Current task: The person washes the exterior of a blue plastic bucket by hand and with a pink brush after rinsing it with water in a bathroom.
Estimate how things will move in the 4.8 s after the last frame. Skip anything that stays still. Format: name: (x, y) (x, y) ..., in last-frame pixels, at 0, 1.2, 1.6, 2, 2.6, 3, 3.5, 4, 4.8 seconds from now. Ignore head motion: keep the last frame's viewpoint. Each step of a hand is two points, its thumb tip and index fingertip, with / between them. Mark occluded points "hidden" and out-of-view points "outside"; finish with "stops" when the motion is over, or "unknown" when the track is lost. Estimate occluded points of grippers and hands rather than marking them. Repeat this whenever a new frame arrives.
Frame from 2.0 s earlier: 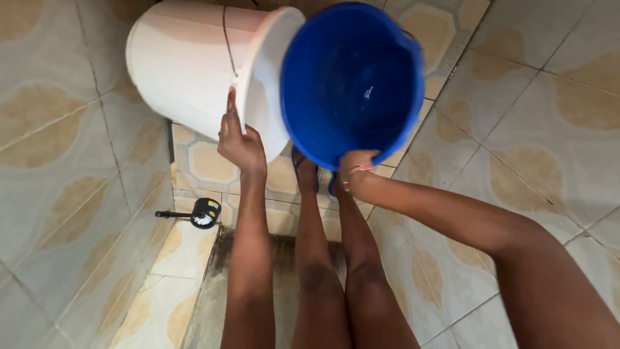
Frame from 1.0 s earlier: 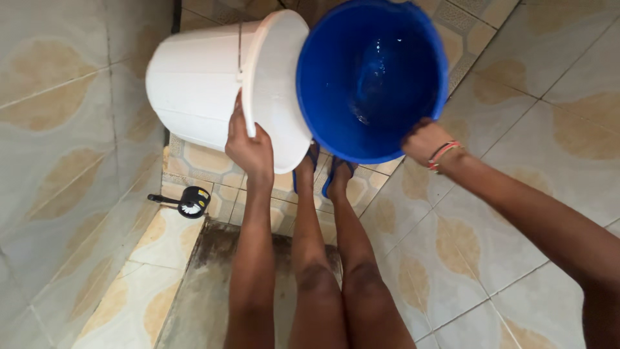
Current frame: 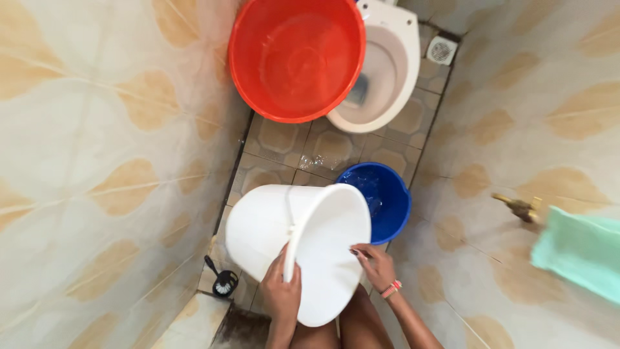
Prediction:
white plastic bucket: (300, 247) (369, 265) (398, 255) (366, 247) (407, 242) (360, 254) (377, 251) (345, 197) (407, 236)
left hand: (295, 265)/(287, 245) (381, 290)/(379, 253) (397, 259)/(390, 237) (363, 256)/(357, 230) (388, 220)/(383, 197) (379, 216)/(383, 203) (387, 266)/(393, 233) (361, 205)/(342, 182) (400, 263)/(400, 232)
right hand: (358, 251)/(355, 245) (409, 187)/(397, 186) (381, 204)/(365, 199) (431, 179)/(401, 179) (368, 225)/(348, 226) (411, 195)/(401, 181) (372, 196)/(371, 185) (367, 243)/(357, 243) (351, 219)/(344, 207)

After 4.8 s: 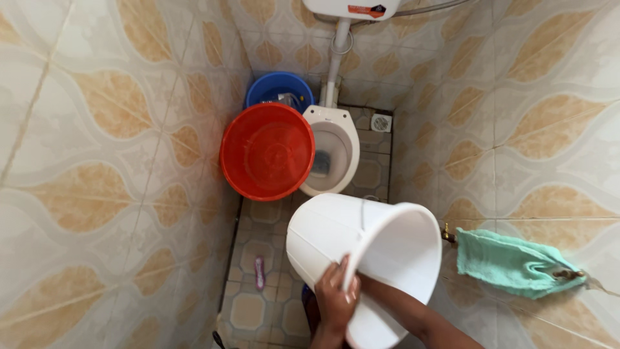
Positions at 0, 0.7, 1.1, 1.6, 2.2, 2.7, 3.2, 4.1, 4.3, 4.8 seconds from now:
white plastic bucket: (363, 262) (345, 247) (359, 252) (350, 274) (356, 269) (335, 251) (347, 254) (348, 272) (315, 253) (359, 258)
left hand: (352, 275)/(347, 252) (354, 260)/(354, 243) (340, 234)/(338, 225) (370, 257)/(371, 241) (340, 247)/(340, 237) (351, 266)/(351, 250) (359, 245)/(348, 230) (345, 256)/(344, 257) (339, 255)/(338, 251) (360, 265)/(357, 261)
right hand: (327, 258)/(321, 250) (362, 235)/(357, 234) (374, 262)/(369, 260) (368, 276)/(361, 268) (340, 262)/(331, 253) (363, 235)/(358, 233) (362, 262)/(356, 262) (346, 269)/(336, 262) (357, 260)/(346, 246) (368, 256)/(363, 253)

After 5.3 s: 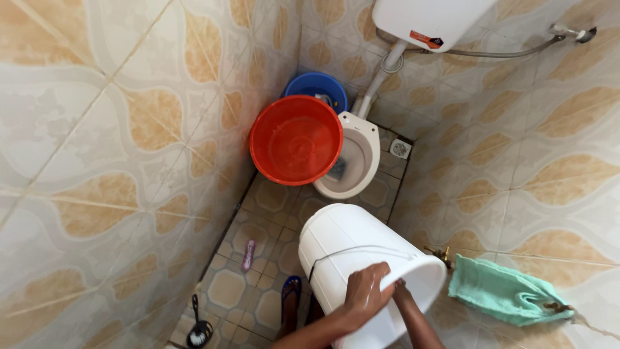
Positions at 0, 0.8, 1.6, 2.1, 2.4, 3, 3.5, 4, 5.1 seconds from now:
white plastic bucket: (368, 271) (350, 267) (339, 267) (375, 291) (386, 286) (355, 252) (357, 281) (394, 291) (363, 284)
left hand: (392, 285)/(385, 276) (370, 281)/(362, 277) (375, 258)/(363, 244) (383, 312)/(375, 304) (373, 269)/(366, 262) (366, 276)/(363, 266) (387, 262)/(376, 249) (394, 317)/(386, 309) (383, 280)/(372, 268)
right hand: (377, 261)/(376, 253) (385, 270)/(379, 254) (345, 288)/(345, 279) (358, 259)/(360, 247) (340, 267)/(332, 256) (376, 246)/(377, 239) (361, 285)/(360, 279) (345, 275)/(335, 267) (357, 286)/(354, 279)

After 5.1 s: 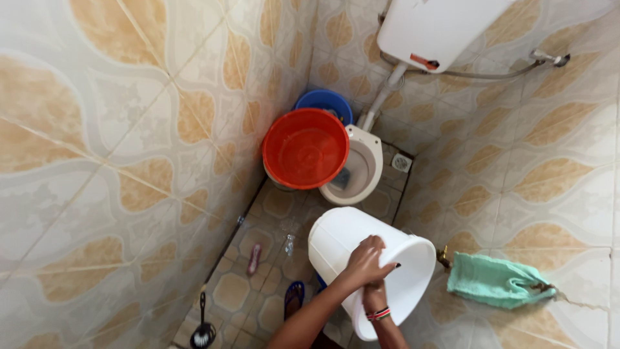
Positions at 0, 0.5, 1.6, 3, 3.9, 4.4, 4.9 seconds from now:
white plastic bucket: (371, 267) (378, 283) (370, 245) (320, 248) (310, 250) (314, 242) (318, 235)
left hand: (389, 260)/(380, 250) (399, 294)/(394, 284) (372, 255)/(369, 251) (333, 302)/(335, 304) (275, 250)/(273, 259) unknown
right hand: (364, 270)/(362, 265) (376, 260)/(372, 252) (370, 275)/(376, 257) (373, 274)/(362, 273) (362, 249)/(356, 250) (344, 222)/(341, 224) (353, 232)/(357, 221)

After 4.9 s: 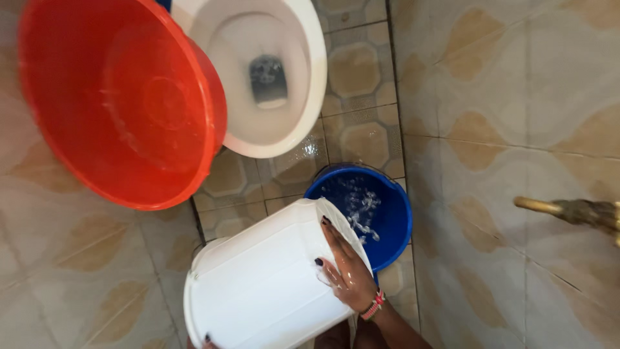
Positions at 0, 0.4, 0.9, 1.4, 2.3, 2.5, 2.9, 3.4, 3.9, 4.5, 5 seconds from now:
white plastic bucket: (276, 279) (260, 291) (259, 290) (240, 286) (290, 281) (301, 276) (316, 270) (304, 293) outside outside outside
blue plastic bucket: (363, 215) (363, 215) (363, 215) (379, 204) (308, 214) (306, 217) (320, 217) (346, 226) outside stops
left hand: (211, 327)/(191, 337) (282, 286)/(254, 275) (204, 335)/(201, 330) (269, 341)/(275, 324) (339, 282)/(338, 274) (341, 283)/(338, 274) (340, 311)/(341, 309) outside outside outside outside
right hand: (326, 262)/(323, 226) (319, 259)/(323, 229) (371, 238)/(364, 224) (424, 214)/(431, 205) (324, 248)/(318, 243) (331, 249)/(324, 241) (380, 194)/(383, 186) (410, 207)/(419, 191) outside outside outside

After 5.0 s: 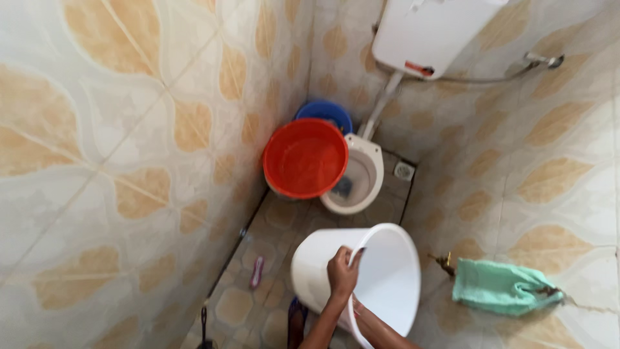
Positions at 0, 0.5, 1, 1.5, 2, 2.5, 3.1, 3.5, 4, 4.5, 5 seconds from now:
white plastic bucket: (356, 279) (352, 285) (344, 277) (343, 265) (358, 288) (385, 279) (344, 269) (367, 278) (372, 284) (340, 271) (359, 272)
left hand: (359, 255)/(352, 261) (360, 280)/(355, 278) (341, 251)/(335, 255) (357, 280)/(353, 275) (377, 268)/(374, 263) (385, 274)/(376, 271) (363, 288)/(356, 280) (399, 254)/(383, 237) (388, 291)/(392, 273) (355, 262)/(352, 256) (358, 259)/(356, 249)
right hand: (337, 274)/(325, 275) (352, 248)/(344, 248) (347, 277)/(335, 270) (358, 244)/(353, 243) (367, 289)/(363, 288) (341, 281)/(331, 276) (374, 251)/(371, 253) (355, 297)/(358, 292) (376, 272)/(363, 275) (360, 270)/(347, 258) (362, 280)/(355, 276)

